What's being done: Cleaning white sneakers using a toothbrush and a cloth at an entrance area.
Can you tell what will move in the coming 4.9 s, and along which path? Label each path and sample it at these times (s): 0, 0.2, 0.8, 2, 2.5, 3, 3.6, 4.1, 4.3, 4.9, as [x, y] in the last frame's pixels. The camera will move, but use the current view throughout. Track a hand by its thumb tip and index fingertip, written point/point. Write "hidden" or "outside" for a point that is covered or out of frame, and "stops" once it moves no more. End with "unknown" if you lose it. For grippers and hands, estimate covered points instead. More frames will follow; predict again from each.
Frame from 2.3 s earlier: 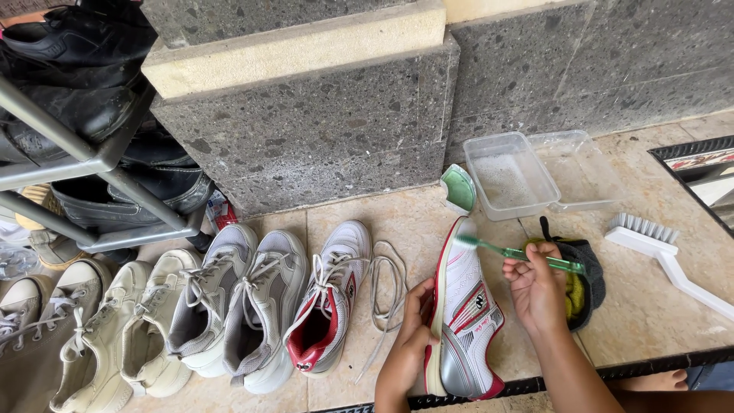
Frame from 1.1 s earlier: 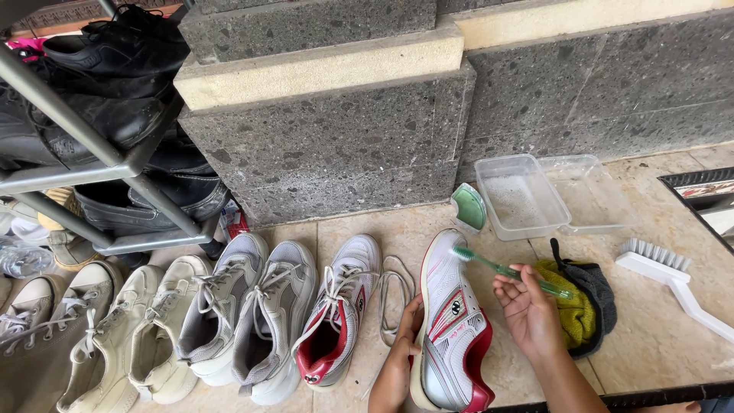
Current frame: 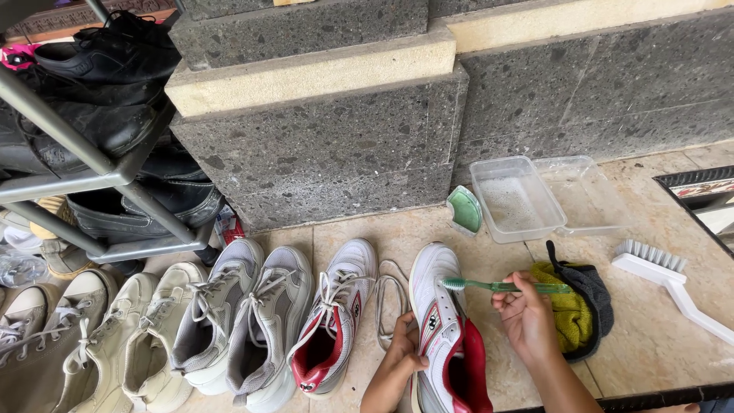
green toothbrush: [506, 287] [506, 282] [503, 285] [511, 276] [510, 278] [510, 282] [516, 283] [518, 277] [519, 279] [534, 287]
right hand: [516, 276]/[510, 278] [514, 275]/[509, 278] [514, 277]/[505, 280] [523, 273]/[511, 271] [523, 273]/[512, 273] [522, 274]/[515, 277] [535, 272]/[525, 279] [537, 272]/[525, 275] [537, 274]/[525, 277] [547, 271]/[539, 281]

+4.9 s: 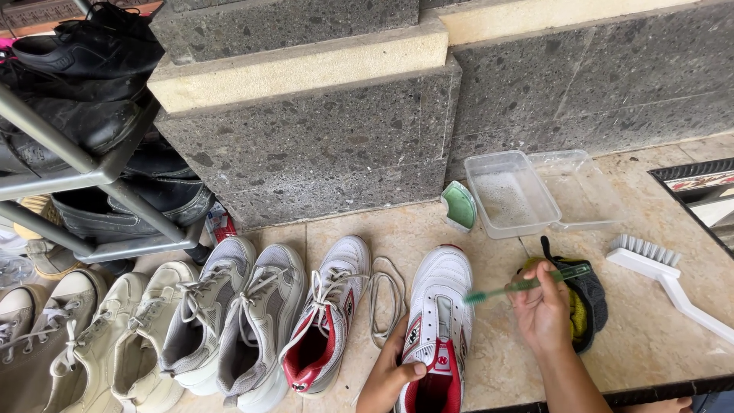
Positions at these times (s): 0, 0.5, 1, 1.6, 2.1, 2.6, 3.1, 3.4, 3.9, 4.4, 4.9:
green toothbrush: [529, 283] [521, 285] [516, 283] [516, 290] [521, 273] [533, 280] [520, 289] [514, 281] [507, 286] [502, 297] [492, 293]
left hand: [423, 367]/[421, 307] [424, 362]/[417, 309] [421, 365]/[416, 308] [421, 368]/[426, 310] [416, 365]/[415, 317] [420, 377]/[433, 319] [404, 366]/[424, 324] [399, 343]/[406, 313] [402, 342]/[409, 309] [399, 350]/[412, 313] [408, 338]/[421, 301]
right hand: [542, 267]/[534, 277] [529, 270]/[527, 279] [530, 267]/[520, 277] [525, 273]/[521, 284] [540, 265]/[529, 269] [544, 265]/[542, 268] [527, 271]/[523, 278] [526, 270]/[515, 271] [518, 270]/[509, 272] [509, 273]/[500, 291] [499, 277]/[489, 286]

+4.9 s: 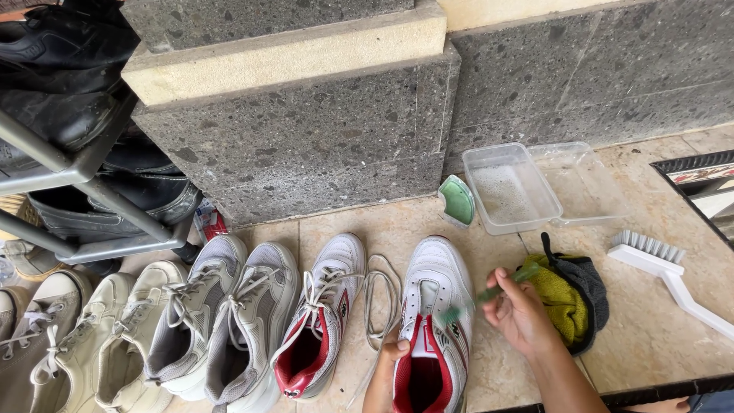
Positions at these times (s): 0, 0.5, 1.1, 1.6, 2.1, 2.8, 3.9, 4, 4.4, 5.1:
green toothbrush: [491, 293] [493, 298] [493, 301] [483, 315] [475, 323] [489, 327] [480, 323] [491, 313] [485, 320] [495, 296]
left hand: [405, 340]/[418, 301] [409, 338]/[418, 306] [408, 337]/[420, 305] [406, 335]/[426, 324] [391, 326]/[409, 326] [410, 324]/[433, 319] [401, 320]/[421, 322] [402, 320]/[426, 323] [400, 321]/[423, 326] [397, 320]/[416, 326]
right hand: [498, 276]/[488, 285] [496, 276]/[491, 291] [498, 277]/[495, 292] [486, 283]/[485, 295] [478, 297]/[479, 312] [492, 298]/[493, 310] [491, 302]/[482, 310] [498, 287]/[494, 299] [485, 295]/[484, 307] [497, 273]/[497, 282]

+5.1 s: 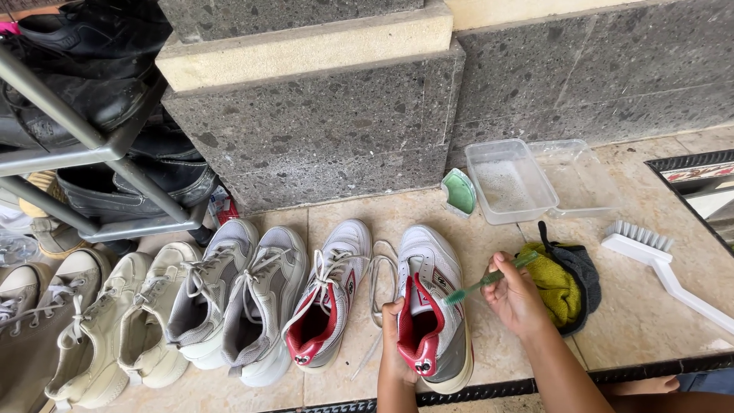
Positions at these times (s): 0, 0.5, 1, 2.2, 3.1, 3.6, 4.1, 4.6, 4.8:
white and red unlaced sneaker: [434, 307] [439, 307] [436, 308] [420, 305] [448, 304] [459, 293] [439, 290] [484, 301] [479, 303]
green toothbrush: [493, 276] [499, 273] [501, 279] [521, 247] [465, 204] stops
yellow and gray cloth: [562, 285] [562, 285] [562, 285] [562, 285] [547, 280] [511, 293] [479, 306] [519, 271] [509, 289]
left hand: [400, 300]/[418, 307] [419, 302]/[440, 297] [405, 302]/[428, 305] [384, 310]/[401, 288] [416, 304]/[449, 285] [449, 309]/[448, 279] [433, 310]/[419, 280] [503, 363]/[482, 282] [492, 347]/[471, 277]
right hand: [495, 258]/[495, 266] [505, 251]/[504, 262] [496, 255]/[498, 266] [489, 263]/[481, 247] [537, 270]/[554, 245] [498, 288]/[495, 263] [478, 320]/[472, 291] [520, 267]/[529, 242] [505, 298]/[502, 271]

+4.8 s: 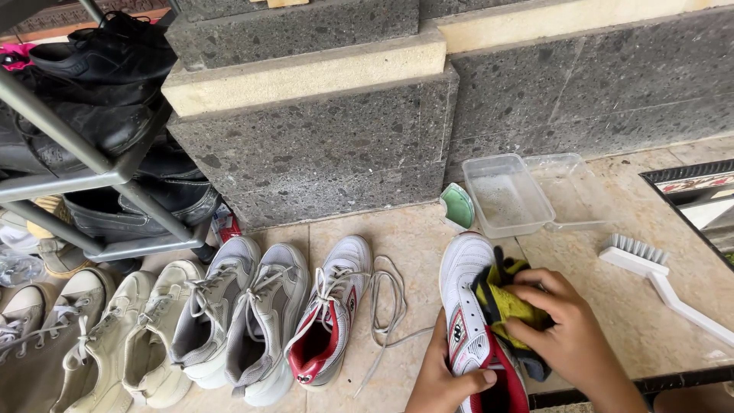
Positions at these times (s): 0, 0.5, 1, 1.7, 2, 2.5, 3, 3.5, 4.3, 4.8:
white and red unlaced sneaker: [479, 327] [508, 347] [455, 324] [449, 324] [461, 337] [474, 372] [471, 342] [465, 332] [487, 350] [484, 354]
yellow and gray cloth: [510, 310] [541, 285] [501, 311] [496, 304] [510, 303] [469, 309] [487, 296] [466, 329] [544, 302] [551, 307]
left hand: [494, 373]/[471, 300] outside/[501, 317] [464, 367]/[436, 301] [389, 340]/[430, 298] [420, 334]/[434, 310] [450, 350]/[440, 299] [478, 377]/[445, 290] [473, 380]/[454, 290] [481, 412]/[466, 305] [473, 411]/[466, 302]
right hand: [506, 321]/[502, 293] [541, 287]/[550, 263] [495, 303]/[506, 305] [495, 298]/[499, 290] [506, 297]/[535, 324] [474, 335]/[460, 319] [488, 314]/[491, 290] [459, 379]/[458, 350] [544, 284]/[537, 276] [548, 285]/[537, 271]

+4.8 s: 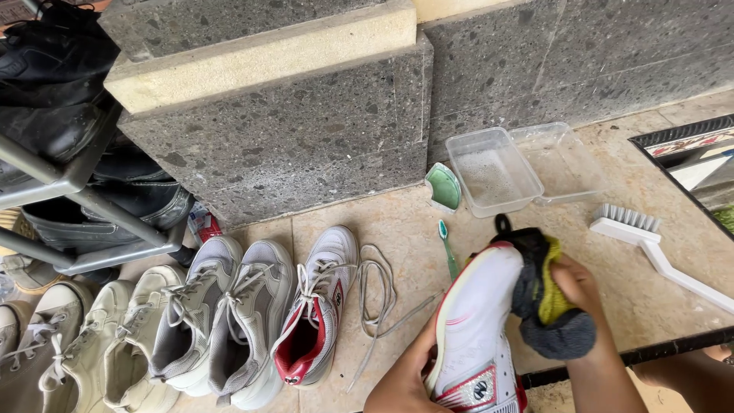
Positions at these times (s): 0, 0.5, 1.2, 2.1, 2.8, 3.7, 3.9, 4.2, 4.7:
white and red unlaced sneaker: [477, 350] [486, 358] [469, 347] [444, 331] [382, 325] [439, 310] [434, 311] [458, 300] [463, 311]
green toothbrush: [452, 263] [452, 263] [452, 263] [452, 263] [452, 263] [451, 261] [461, 270] [516, 235] [541, 276]
yellow and gray cloth: [546, 287] [578, 284] [553, 283] [519, 335] [544, 264] stops
left hand: outside/[456, 293] outside/[473, 308] [445, 410]/[449, 301] [454, 381]/[407, 283] [327, 380]/[425, 300] [412, 308]/[435, 291] [398, 309]/[431, 283] [445, 318]/[389, 283] [444, 329]/[406, 279]
right hand: [542, 265]/[531, 251] [587, 268]/[573, 247] [566, 272]/[563, 244] [533, 318]/[510, 288] [517, 251]/[518, 237] [479, 293]/[478, 298] [472, 274]/[469, 285] [529, 240]/[537, 212] [565, 274]/[527, 246]

